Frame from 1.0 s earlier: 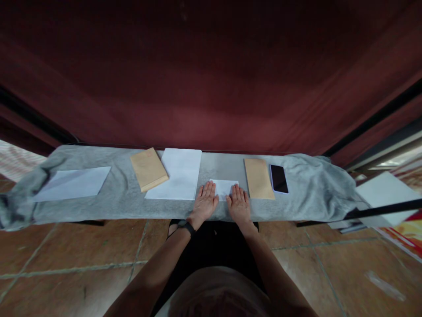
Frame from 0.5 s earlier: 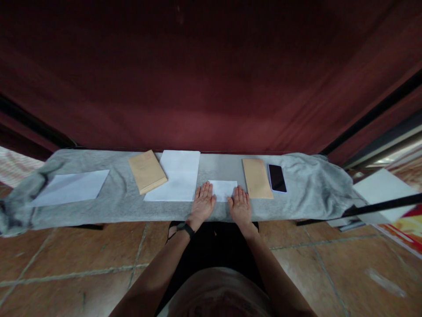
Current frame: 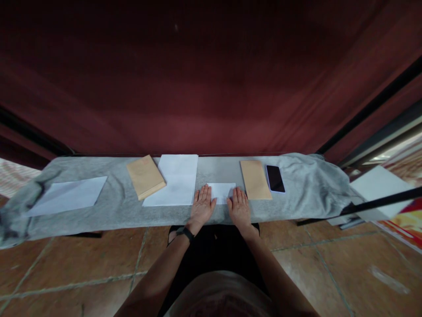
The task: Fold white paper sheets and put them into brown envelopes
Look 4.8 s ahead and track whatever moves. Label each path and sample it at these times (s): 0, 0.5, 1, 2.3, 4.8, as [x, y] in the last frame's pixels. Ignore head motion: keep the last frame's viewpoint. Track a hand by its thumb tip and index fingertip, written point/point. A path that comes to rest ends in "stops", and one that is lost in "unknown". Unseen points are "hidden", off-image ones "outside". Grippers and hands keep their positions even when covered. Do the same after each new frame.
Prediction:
brown paper envelope: [146, 176] [146, 176] [146, 176] [146, 176] [130, 190]
left hand: [215, 200]/[210, 188] [214, 199]/[211, 189] [220, 195]/[220, 187] [215, 194]/[208, 183] [135, 197]/[129, 199]
right hand: [229, 200]/[234, 190] [222, 197]/[224, 188] [223, 195]/[222, 186] [227, 193]/[235, 185] [228, 195]/[235, 185]

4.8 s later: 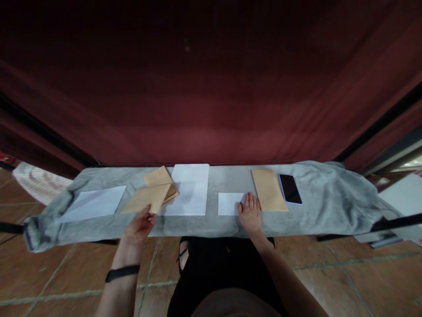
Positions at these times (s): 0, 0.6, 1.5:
brown paper envelope: [147, 199] [194, 211] [204, 213]
left hand: [151, 206]/[146, 208] [213, 223]/[207, 224] unknown
right hand: [240, 205]/[247, 195] [223, 215]/[223, 205] [224, 218]/[221, 217]

